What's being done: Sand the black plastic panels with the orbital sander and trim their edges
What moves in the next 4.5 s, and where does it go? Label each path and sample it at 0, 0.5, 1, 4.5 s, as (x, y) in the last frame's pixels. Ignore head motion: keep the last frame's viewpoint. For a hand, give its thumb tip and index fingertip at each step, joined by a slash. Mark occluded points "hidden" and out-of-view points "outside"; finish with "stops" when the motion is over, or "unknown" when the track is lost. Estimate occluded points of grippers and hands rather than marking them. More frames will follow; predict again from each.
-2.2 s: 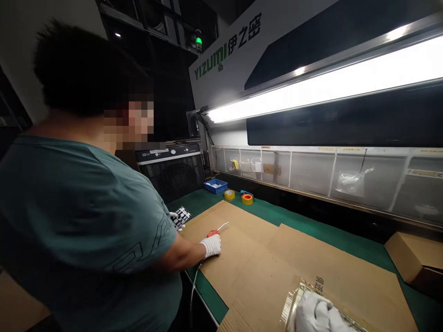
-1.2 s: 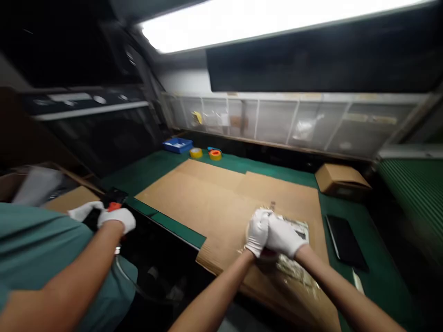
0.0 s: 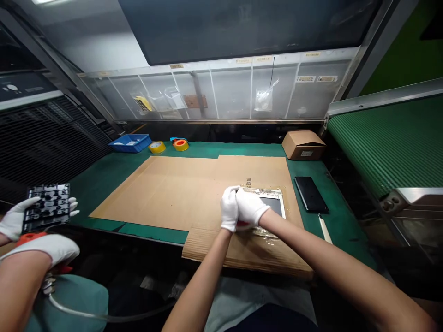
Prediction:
orbital sander with red and white pad: (242, 218) (262, 223) (268, 218) (274, 205)
left hand: (234, 192)/(241, 190) (257, 194)/(264, 193) (276, 197)/(283, 194) (278, 181)/(284, 187)
right hand: (236, 212)/(235, 198) (258, 216)/(257, 198) (279, 211)/(274, 198) (273, 200)/(272, 188)

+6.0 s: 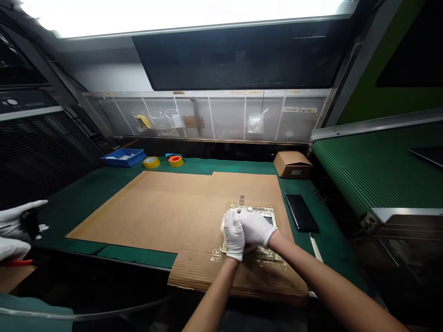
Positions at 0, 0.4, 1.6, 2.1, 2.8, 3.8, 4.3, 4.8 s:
orbital sander with red and white pad: (246, 240) (257, 211) (271, 203) stops
black plastic panel: (266, 223) (257, 231) (240, 249) (216, 237) (162, 226) (166, 227) stops
black plastic panel: (431, 156) (431, 156) hidden hidden (262, 217) (238, 295) (234, 298) (238, 311)
cream-handled trimming knife: (316, 248) (316, 248) (316, 248) (316, 248) hidden (336, 255) (296, 275) (279, 310)
left hand: (236, 212)/(242, 211) (243, 216)/(243, 208) (216, 228)/(248, 226) (192, 225)/(215, 219) (192, 223)/(172, 212) (237, 284)/(244, 286) (231, 286)/(239, 285) (234, 295)/(243, 294)
right hand: (236, 233)/(232, 218) (253, 205)/(253, 192) unknown

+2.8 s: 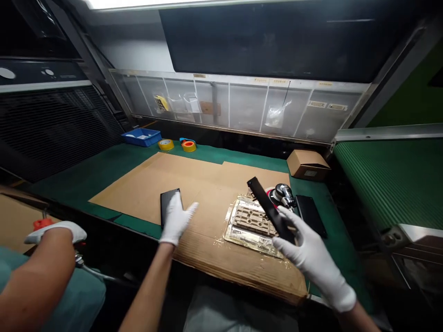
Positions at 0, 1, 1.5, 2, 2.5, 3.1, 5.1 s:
orbital sander with red and white pad: (280, 196) (280, 196) (280, 196) (280, 196) (280, 196) (280, 196) (261, 220)
black plastic panel: (271, 212) (238, 279) (236, 279) (239, 290) (242, 287) (241, 282) (260, 224)
cream-handled trimming knife: hidden (339, 262) (297, 274) (277, 303) (272, 298) (264, 304) (329, 249)
left hand: (199, 206)/(181, 193) (237, 271)/(244, 274) (232, 272)/(239, 272) (234, 281)/(243, 281) (238, 283)/(245, 286) (236, 281)/(239, 281) (264, 187)/(268, 182)
right hand: (271, 235)/(279, 206) (339, 271)/(341, 266) (293, 285)/(290, 269) (273, 316)/(269, 280) (270, 313)/(264, 280) (268, 326)/(258, 292) (259, 208)/(258, 199)

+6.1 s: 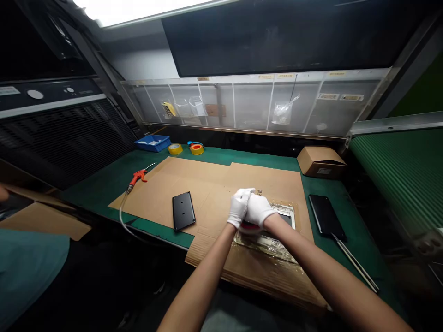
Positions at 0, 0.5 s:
orbital sander with red and white pad: (251, 221) (259, 228)

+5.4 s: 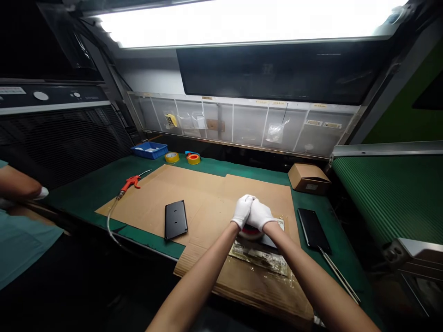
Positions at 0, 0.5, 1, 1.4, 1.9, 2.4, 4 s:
orbital sander with red and white pad: (251, 228) (255, 238) (259, 228) (265, 226) (261, 233) (260, 231) (259, 250)
left hand: (251, 200)/(256, 201) (252, 203)/(258, 204) (256, 205)/(262, 206) (263, 204)/(267, 201) (311, 314)/(307, 282) (294, 300)/(301, 292) (295, 308)/(306, 307)

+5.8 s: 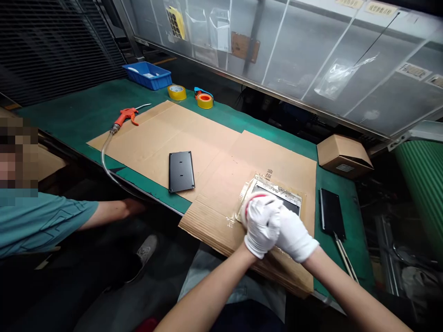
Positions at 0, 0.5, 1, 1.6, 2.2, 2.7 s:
orbital sander with red and white pad: (262, 212) (260, 210) (283, 222) (283, 200) (284, 196) (295, 215)
left hand: (280, 215)/(286, 205) (278, 206)/(284, 198) (320, 222)/(320, 212) (328, 261)/(330, 248) (348, 325)/(371, 321) outside/(372, 330)
right hand: (269, 219)/(267, 212) (266, 212)/(261, 205) (299, 224)/(293, 216) (282, 192)/(283, 186) (283, 191)/(285, 187) (297, 205)/(299, 198)

